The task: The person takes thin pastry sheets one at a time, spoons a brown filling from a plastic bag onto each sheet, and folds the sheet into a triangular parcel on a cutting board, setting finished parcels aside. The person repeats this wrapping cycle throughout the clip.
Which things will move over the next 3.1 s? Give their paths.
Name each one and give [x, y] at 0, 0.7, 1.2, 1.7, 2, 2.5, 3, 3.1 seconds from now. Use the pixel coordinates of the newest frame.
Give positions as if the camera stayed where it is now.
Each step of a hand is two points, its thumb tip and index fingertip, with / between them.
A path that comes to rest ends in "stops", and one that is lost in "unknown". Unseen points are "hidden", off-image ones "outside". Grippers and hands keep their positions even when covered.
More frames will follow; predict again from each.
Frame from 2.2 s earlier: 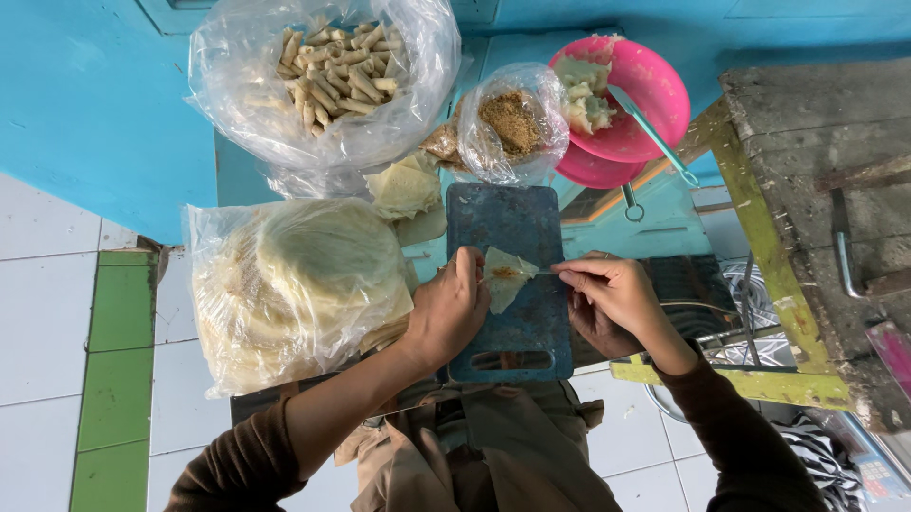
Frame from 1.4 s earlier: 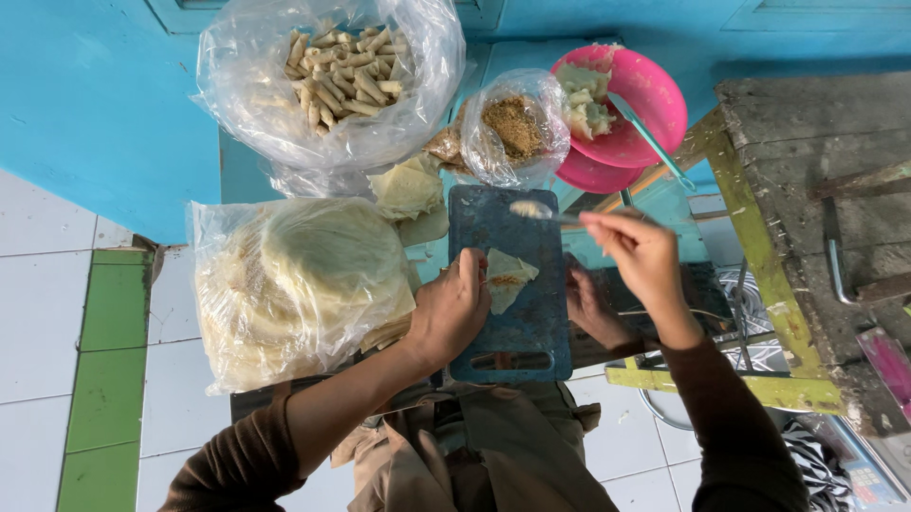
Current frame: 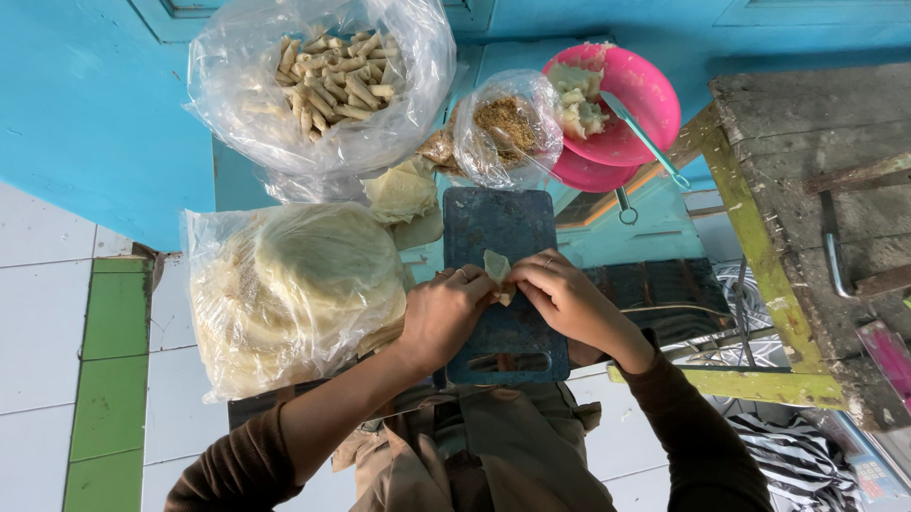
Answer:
pastry sheet with brown filling: [500, 277] [495, 272] [496, 270] [494, 266] [492, 264] [490, 263] [489, 257] [487, 255]
left hand: [495, 296]/[489, 290] [481, 285]/[491, 276] [484, 274]/[480, 273] [493, 275]/[482, 273] [491, 273]/[479, 268] [486, 268]/[476, 266] [488, 261]/[480, 261] [479, 255]/[473, 249]
right hand: [517, 287]/[512, 278] [509, 282]/[509, 270] [509, 306]/[509, 276] [505, 273]/[514, 262] [511, 277]/[507, 266] [500, 267]/[503, 257] [503, 259]/[500, 248] [509, 257]/[498, 244]

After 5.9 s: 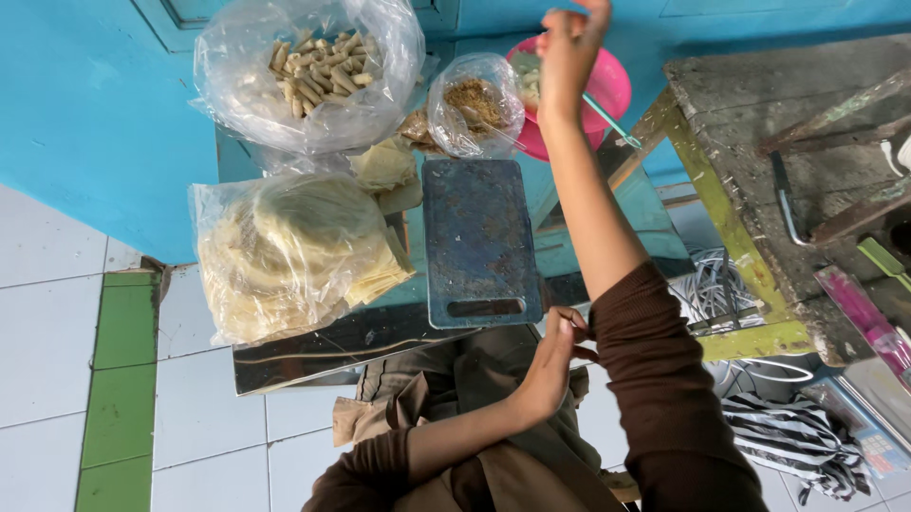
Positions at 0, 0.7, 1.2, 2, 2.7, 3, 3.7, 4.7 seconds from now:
stack of cut pastry sheets: [384, 165] [393, 159] [408, 169] [454, 207] [464, 221] [461, 225] [423, 188] [464, 214]
thin pastry sheet: hidden hidden hidden hidden hidden hidden [469, 188] [464, 147]
left hand: [566, 315]/[587, 319] [410, 172]/[366, 141] [415, 160]/[397, 136] [418, 202]/[443, 185] [445, 220]/[423, 182] [447, 219]/[434, 184] [394, 193]/[385, 176] [450, 221]/[431, 180]
right hand: outside [465, 149]/[455, 128] [488, 154]/[482, 132] [458, 222]/[462, 206] [468, 212]/[461, 196] [473, 215]/[475, 209] [474, 195]/[473, 171] [462, 222]/[461, 200]

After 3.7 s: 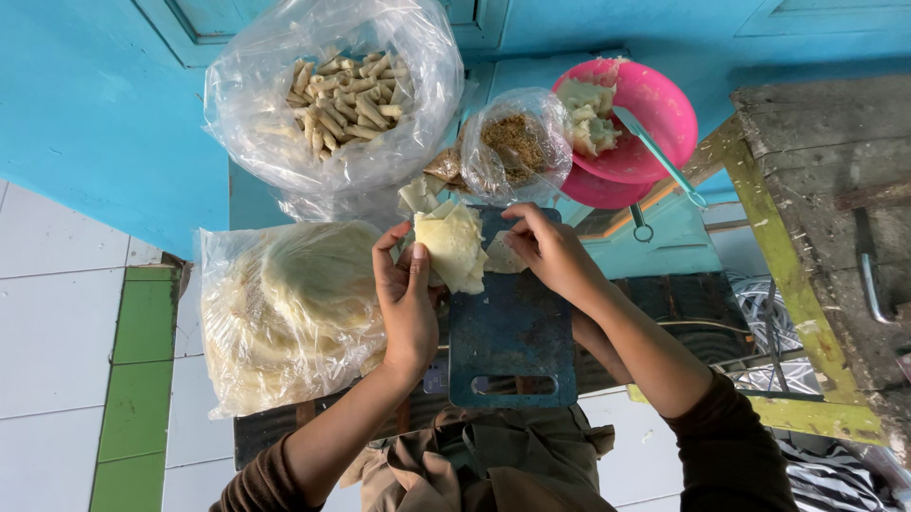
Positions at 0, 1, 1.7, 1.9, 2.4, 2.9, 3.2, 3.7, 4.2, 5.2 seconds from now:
stack of cut pastry sheets: [451, 246] [496, 281] [466, 269] [440, 259] [454, 263] [482, 277] [478, 270] [441, 244] [463, 259] [490, 301]
thin pastry sheet: [504, 255] [508, 235] stops
thin pastry sheet: hidden hidden [524, 307] [510, 278] [508, 274] hidden hidden hidden hidden hidden
thin pastry sheet: hidden hidden hidden hidden hidden hidden [488, 296] [499, 281] [510, 276] hidden
left hand: [418, 247]/[409, 225] [479, 283]/[460, 233] [433, 258]/[418, 227] [404, 254]/[391, 226] [420, 257]/[413, 231] [461, 290]/[442, 233] [461, 282]/[449, 237] [415, 262]/[389, 223] [438, 268]/[421, 226] [464, 280]/[476, 264]
right hand: [507, 243]/[507, 216] [493, 284]/[494, 265] [533, 275]/[549, 267] [512, 264]/[513, 250] [502, 259]/[508, 231] [490, 276]/[486, 249] [495, 281]/[506, 269] [506, 270]/[512, 245] [510, 252]/[516, 226] [502, 276]/[499, 266]

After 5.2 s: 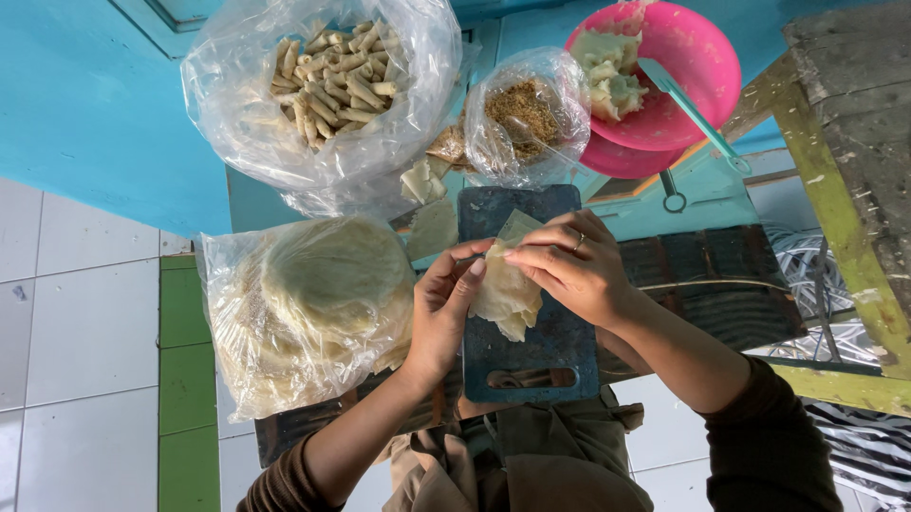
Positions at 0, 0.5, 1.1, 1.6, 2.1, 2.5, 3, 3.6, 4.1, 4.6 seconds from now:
stack of cut pastry sheets: [504, 290] [502, 294] [485, 293] [468, 273] [460, 257] [460, 247] [490, 274] [500, 280] [452, 247] [470, 258]
thin pastry sheet: hidden hidden hidden [538, 357] [533, 293] [526, 276] [542, 298] [542, 298] [542, 298] hidden
left hand: [476, 268]/[488, 249] [477, 258]/[482, 256] [466, 253]/[472, 251] [426, 241]/[430, 237] [442, 244]/[427, 223] [449, 245]/[443, 233] [482, 263]/[488, 240] [470, 252]/[499, 245] [439, 244]/[433, 222] [459, 250]/[459, 227]
right hand: [517, 262]/[512, 253] [512, 272]/[506, 269] [503, 318]/[492, 317] [524, 316]/[516, 311] [532, 265]/[528, 235] [527, 259]/[526, 226] [514, 248]/[517, 228] [525, 245]/[529, 240] [536, 278]/[526, 252] [529, 271]/[529, 239]

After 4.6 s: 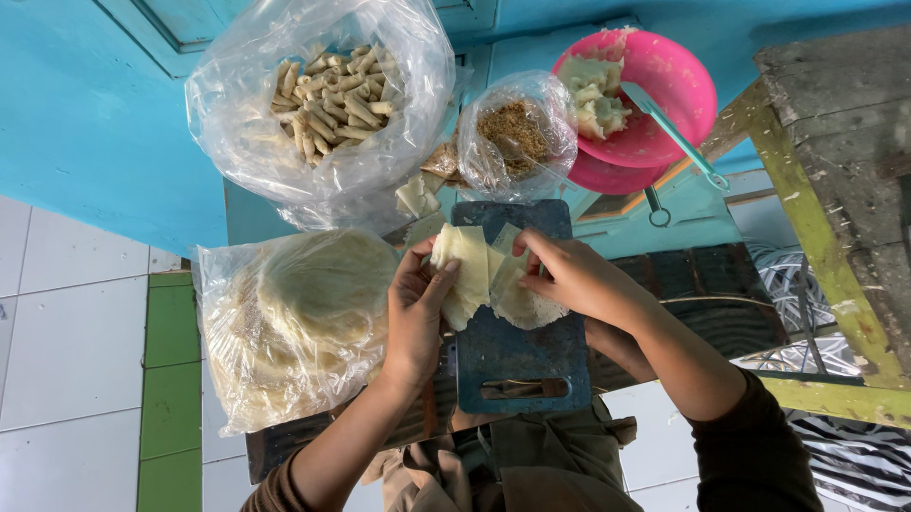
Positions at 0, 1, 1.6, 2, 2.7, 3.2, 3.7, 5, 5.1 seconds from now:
stack of cut pastry sheets: [463, 272] [496, 280] [492, 265] [491, 287] [483, 275] [463, 266] [465, 275] [491, 279] [488, 277]
thin pastry sheet: hidden hidden [485, 289] [497, 308] [490, 396] [533, 339] [533, 328] hidden hidden
thin pastry sheet: hidden hidden hidden hidden hidden hidden [497, 282] [532, 312] [532, 312]
left hand: [452, 264]/[452, 241] [490, 293]/[473, 234] [465, 262]/[479, 262] [470, 268]/[484, 266] [461, 268]/[453, 237] [448, 265]/[431, 236] [458, 270]/[447, 244] [468, 283]/[451, 243] [465, 283]/[450, 243]
right hand: [520, 285]/[520, 254] [523, 249]/[531, 241] [490, 334]/[488, 333] [519, 300]/[518, 293] [502, 385]/[505, 391] [532, 327]/[520, 301] [539, 328]/[540, 302] [524, 278]/[522, 256] [514, 287]/[510, 257]

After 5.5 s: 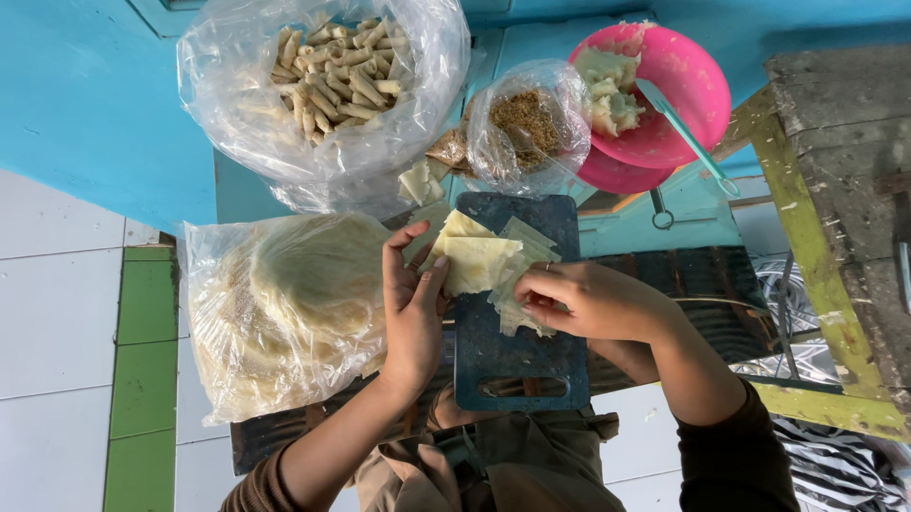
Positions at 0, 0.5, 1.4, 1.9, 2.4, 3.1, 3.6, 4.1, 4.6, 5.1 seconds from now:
stack of cut pastry sheets: [471, 255] [491, 266] [454, 235] [457, 237] [459, 240] [479, 254] [497, 281] [496, 360] [493, 340] [488, 329]
torn pastry piece: hidden hidden hidden [510, 245] [442, 183] stops
thin pastry sheet: hidden hidden hidden hidden hidden hidden [512, 238] [567, 232] [536, 309] [533, 313]
left hand: [440, 263]/[426, 229] [473, 277]/[458, 227] [415, 249]/[398, 211] [421, 246]/[436, 225] [418, 251]/[426, 223] [465, 253]/[448, 210] [481, 284]/[478, 228] [491, 335]/[520, 305] [481, 320]/[505, 309] [469, 304]/[493, 281]
right hand: [531, 309]/[530, 297] [502, 303]/[505, 269] [503, 241]/[496, 208] [541, 242]/[533, 232] [517, 239]/[509, 202] [491, 289]/[489, 270] [540, 219]/[534, 223] [591, 234]/[579, 215] [549, 343]/[529, 333] [546, 346]/[529, 329]

